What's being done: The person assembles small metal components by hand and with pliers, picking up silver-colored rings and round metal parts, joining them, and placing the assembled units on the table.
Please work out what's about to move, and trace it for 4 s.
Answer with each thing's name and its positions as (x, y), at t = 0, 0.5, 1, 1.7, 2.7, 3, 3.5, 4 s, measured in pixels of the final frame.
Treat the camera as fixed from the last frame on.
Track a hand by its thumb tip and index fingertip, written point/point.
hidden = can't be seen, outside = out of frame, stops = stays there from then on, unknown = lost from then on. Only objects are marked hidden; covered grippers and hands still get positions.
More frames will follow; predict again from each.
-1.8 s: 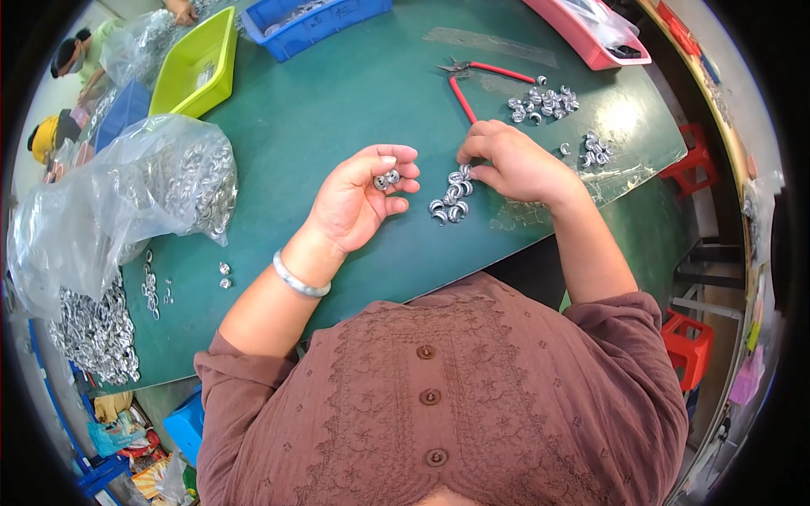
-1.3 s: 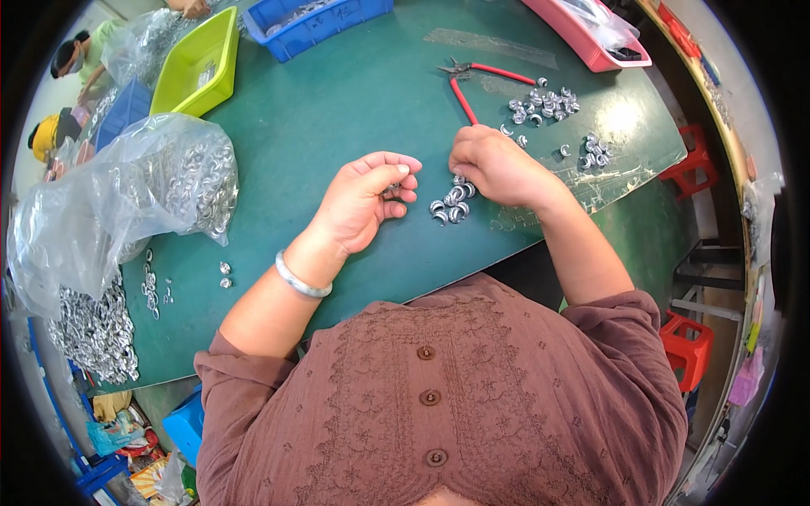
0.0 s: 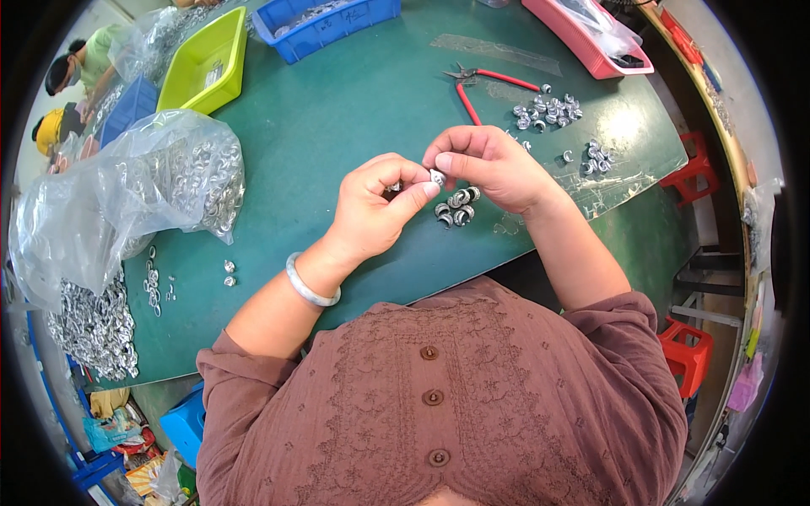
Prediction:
silver metal ring: (437, 178) (424, 166) (421, 169) (408, 173) hidden hidden hidden hidden
silver metal ring: hidden hidden hidden (471, 175) (433, 175) (431, 171) (430, 172) (425, 169)
left hand: (434, 189)/(430, 185) (411, 161)/(416, 173) (410, 156)/(419, 183) (393, 163)/(425, 162) (426, 175)/(430, 171) (422, 171)/(429, 170) (419, 169)/(428, 178) (411, 165)/(420, 177)
right hand: (441, 161)/(430, 167) (434, 175)/(421, 158) (430, 173)/(422, 167) (484, 174)/(472, 163) (437, 182)/(430, 158) (434, 182)/(432, 157) (434, 183)/(438, 164) (435, 177)/(424, 161)

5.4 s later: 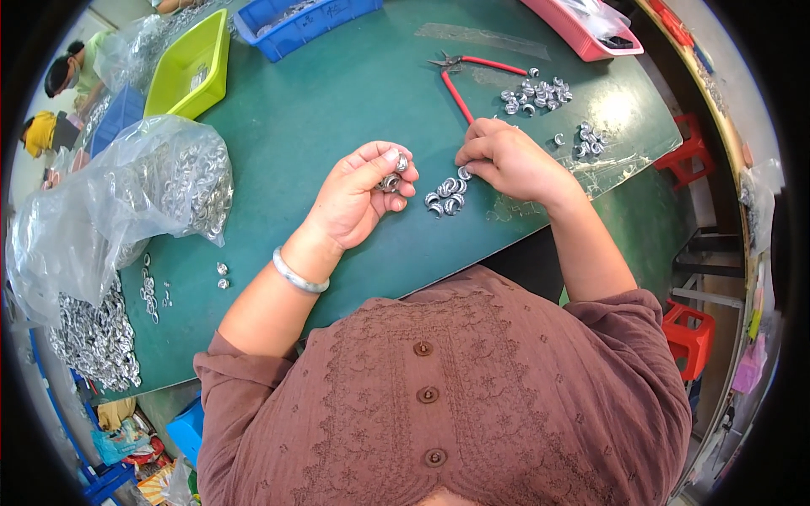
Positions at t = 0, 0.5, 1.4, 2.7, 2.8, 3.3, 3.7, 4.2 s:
silver metal ring: (464, 173) (453, 167) (426, 170) (409, 155) (408, 155) (402, 157) (396, 163) hidden
silver metal ring: (461, 186) (461, 186) (461, 186) (461, 186) (461, 186) (461, 186) (453, 186) (441, 161)
left hand: (394, 150)/(404, 157) (397, 158)/(409, 156) (414, 173)/(415, 162) (395, 143)/(401, 165) (400, 146)/(404, 169) (391, 146)/(403, 168) (376, 143)/(406, 152) (403, 158)/(413, 169)
right hand: (475, 166)/(466, 160) (461, 160)/(460, 156) (434, 161)/(430, 169) (417, 159)/(411, 151) (415, 161)/(409, 152) (437, 152)/(429, 147) (462, 189)/(450, 177) (445, 171)/(437, 145)

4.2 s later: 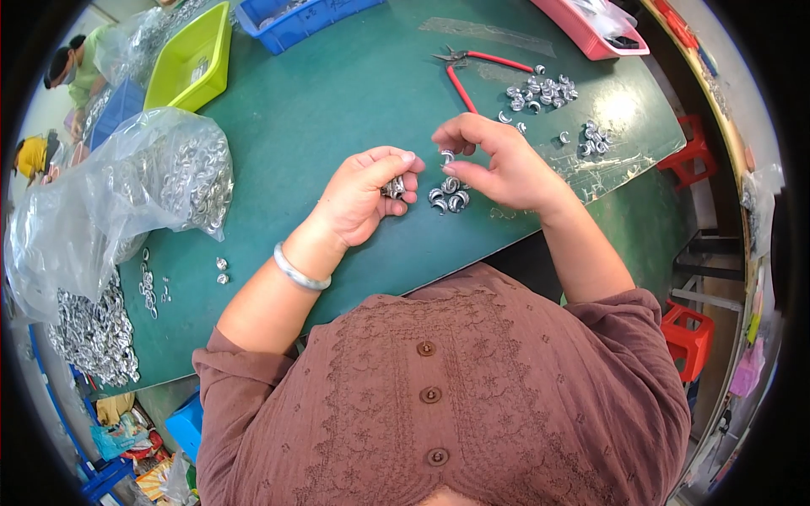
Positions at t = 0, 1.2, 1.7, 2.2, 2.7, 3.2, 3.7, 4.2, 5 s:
handful of silver metal rings: (394, 187) (385, 174) (374, 167) (387, 183) (387, 171) (389, 184) (391, 193) (393, 195) (384, 173)
silver metal ring: (447, 157) (427, 155) (416, 148) (411, 148) (393, 147) hidden hidden hidden hidden
silver metal ring: hidden hidden hidden (449, 187) (451, 185) (441, 174) (439, 165) (436, 158) (427, 157)
left hand: (408, 153)/(417, 164) (426, 174)/(425, 143) (418, 159)/(419, 138) (394, 138)/(409, 153) (373, 138)/(404, 138) (397, 147)/(405, 158) (409, 157)/(414, 168) (411, 158)/(418, 168) (425, 171)/(421, 164)
right hand: (450, 166)/(443, 140) (433, 135)/(427, 150) (435, 139)/(423, 148) (425, 155)/(425, 152) (454, 177)/(443, 167) (445, 180)/(441, 174) (445, 160)/(443, 159) (445, 151)/(431, 137) (438, 168)/(424, 131)

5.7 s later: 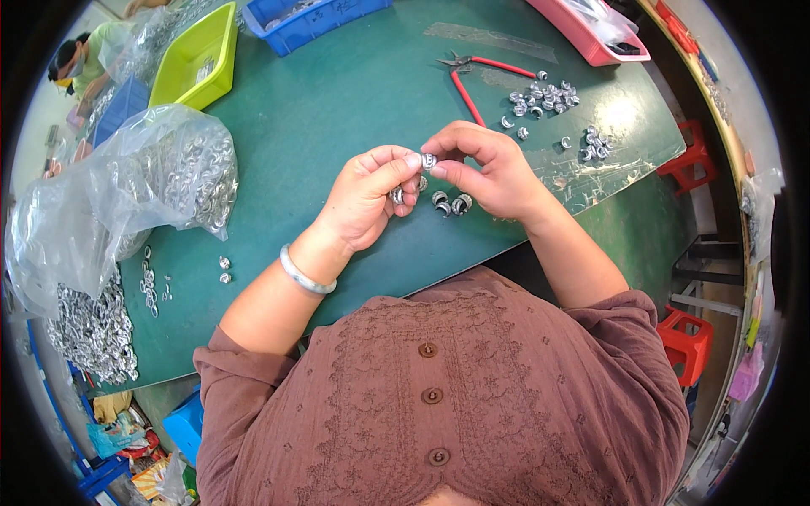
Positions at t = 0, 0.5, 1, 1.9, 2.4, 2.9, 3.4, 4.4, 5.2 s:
handful of silver metal rings: (396, 195) (398, 198) (395, 196) (388, 189) (378, 180) (375, 176) (380, 174) (391, 192) (384, 186)
silver metal ring: (421, 183) (421, 183) (421, 183) (421, 183) (421, 183) (421, 183) (421, 178) (427, 147) (417, 149)
left hand: (414, 153)/(417, 165) (414, 151)/(424, 170) (412, 148)/(424, 175) (400, 138)/(410, 167) (388, 135)/(400, 158) (384, 133)/(396, 151) (385, 136)/(397, 148) (411, 152)/(421, 162) (404, 142)/(410, 152)
right hand: (437, 169)/(429, 154) (436, 165)/(430, 158) (433, 160)/(428, 162) (421, 174)/(415, 146) (448, 169)/(445, 144) (459, 164)/(451, 144) (424, 186)/(422, 170) (435, 149)/(423, 142) (428, 167)/(413, 137)

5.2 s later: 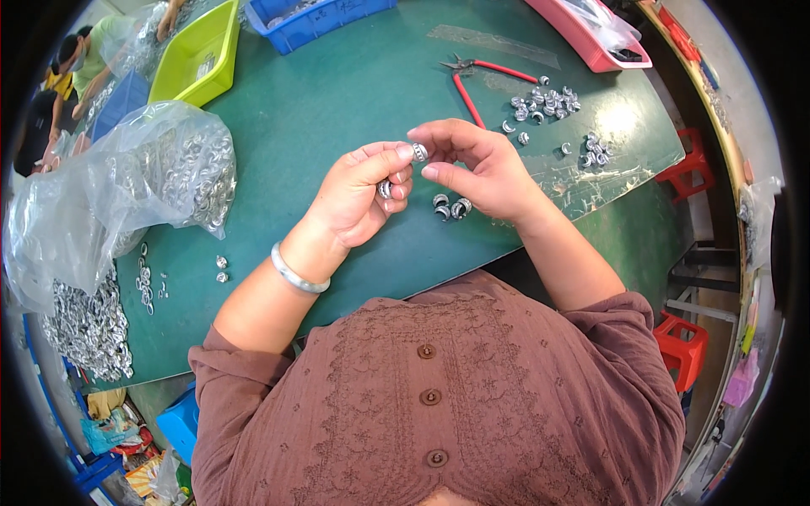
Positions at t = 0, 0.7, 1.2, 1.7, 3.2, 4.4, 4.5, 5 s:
handful of silver metal rings: (385, 188) (394, 191) (389, 179) (386, 179) (385, 176) (378, 177) (378, 177) (380, 154)
silver metal ring: (438, 159) (438, 159) (438, 159) (436, 148) (403, 143) (404, 138) (406, 140) (404, 148)
left hand: (406, 145)/(411, 155) (409, 141)/(417, 165) (392, 142)/(417, 157) (389, 141)/(408, 152) (388, 131)/(407, 145) (393, 142)/(402, 123) (396, 146)/(405, 125) (403, 147)/(407, 129)
right hand: (429, 170)/(415, 140) (426, 162)/(418, 148) (454, 150)/(444, 136) (440, 160)/(434, 140) (426, 163)/(419, 136) (417, 155)/(411, 138) (415, 153)/(411, 138) (416, 156)/(413, 144)

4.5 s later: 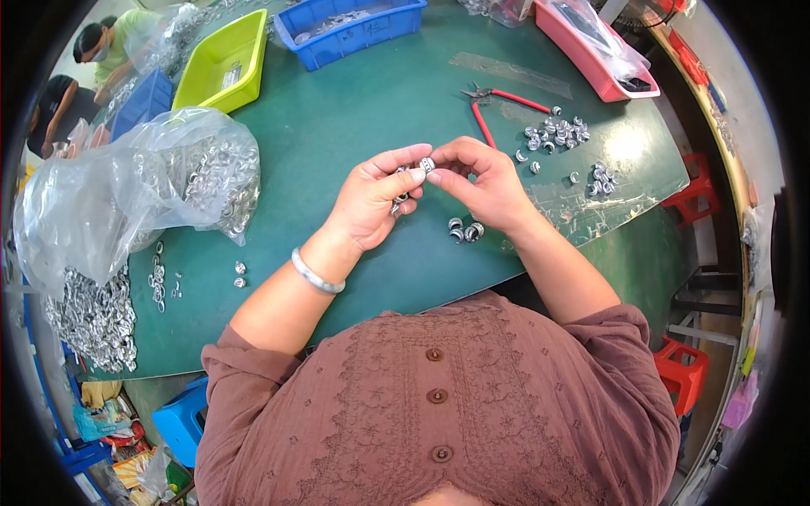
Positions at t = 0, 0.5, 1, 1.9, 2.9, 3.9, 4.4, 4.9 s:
handful of silver metal rings: (399, 199) (401, 177) (380, 178) (399, 202) (384, 195) (169, 139) hidden hidden
silver metal ring: (427, 164) (424, 172) (394, 159) (429, 176) (446, 157) hidden hidden hidden
left hand: (417, 170)/(426, 150) (423, 171)/(427, 154) (384, 148)/(398, 142) (397, 160)/(416, 161) (367, 157)/(400, 157) (204, 115)/(213, 106) (200, 147)/(195, 142) (394, 210)/(390, 200)
right hand: (434, 178)/(431, 163) (435, 180)/(433, 169) (450, 172)/(446, 161) (439, 180)/(437, 176) (462, 148)/(437, 141) (469, 201)/(455, 172) (468, 252)/(443, 227) (458, 222)/(440, 210)

